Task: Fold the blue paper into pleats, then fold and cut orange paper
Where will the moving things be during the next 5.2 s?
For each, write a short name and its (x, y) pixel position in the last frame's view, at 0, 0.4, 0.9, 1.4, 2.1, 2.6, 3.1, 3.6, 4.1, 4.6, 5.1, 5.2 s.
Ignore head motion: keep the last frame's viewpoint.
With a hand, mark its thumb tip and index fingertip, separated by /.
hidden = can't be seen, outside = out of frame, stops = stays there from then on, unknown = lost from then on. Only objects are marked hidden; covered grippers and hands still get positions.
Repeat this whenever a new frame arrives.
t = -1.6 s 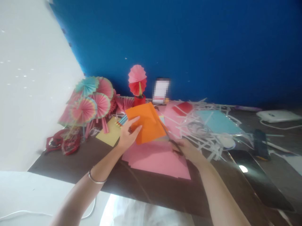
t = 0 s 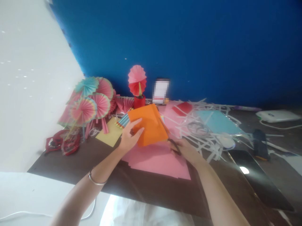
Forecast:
orange paper: (149, 126) (149, 126) (149, 126) (150, 128) (151, 129) (152, 131) (154, 135) (153, 134) (155, 138) stops
left hand: (142, 128)/(141, 120) (143, 128)/(142, 120) (143, 129)/(142, 121) (144, 130)/(143, 122) (145, 131)/(145, 123) (145, 131)/(145, 124) (146, 132)/(147, 126) stops
right hand: (167, 140)/(173, 151) (166, 140)/(173, 151) (167, 139)/(173, 150) (169, 138)/(175, 150) (169, 137)/(174, 150) (169, 139)/(174, 150) (170, 137)/(172, 152) (169, 138)/(171, 148) (168, 139)/(167, 146) stops

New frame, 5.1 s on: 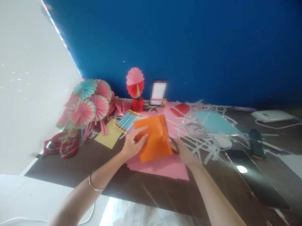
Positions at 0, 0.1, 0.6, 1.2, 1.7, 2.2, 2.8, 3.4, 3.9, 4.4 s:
right hand: (166, 139)/(166, 147) (166, 139)/(165, 147) (166, 140)/(165, 147) (166, 140)/(167, 147) (167, 140)/(166, 147) (169, 140)/(166, 146) (168, 139)/(166, 146) (168, 139)/(165, 145) (169, 138)/(166, 146) (172, 139)/(164, 140)

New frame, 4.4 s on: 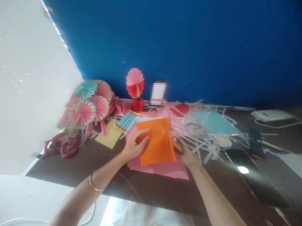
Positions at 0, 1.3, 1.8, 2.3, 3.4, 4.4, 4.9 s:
orange paper: (156, 141) (155, 142) (155, 142) (155, 142) (158, 138) (142, 130) (151, 129)
left hand: (148, 137)/(149, 130) (148, 138)/(150, 131) (148, 138)/(150, 131) (148, 138)/(150, 131) (152, 141)/(153, 137) (138, 134)/(140, 130) (145, 135)/(147, 129)

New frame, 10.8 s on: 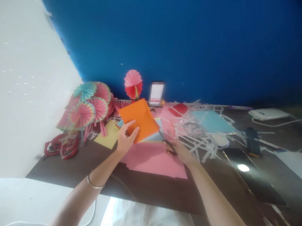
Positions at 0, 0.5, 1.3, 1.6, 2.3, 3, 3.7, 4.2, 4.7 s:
orange paper: (139, 120) (146, 126) (147, 127) (146, 127) (146, 127) (146, 127) (153, 133) stops
left hand: (137, 128)/(134, 122) (141, 132)/(140, 125) (143, 133)/(141, 126) (142, 133)/(141, 126) (142, 133)/(140, 126) (142, 133)/(140, 126) (148, 139)/(148, 131) stops
right hand: (163, 141)/(168, 152) (163, 139)/(165, 151) (163, 139)/(168, 151) (163, 139)/(166, 151) (162, 140)/(168, 151) (163, 141)/(169, 149) (167, 139)/(166, 147) stops

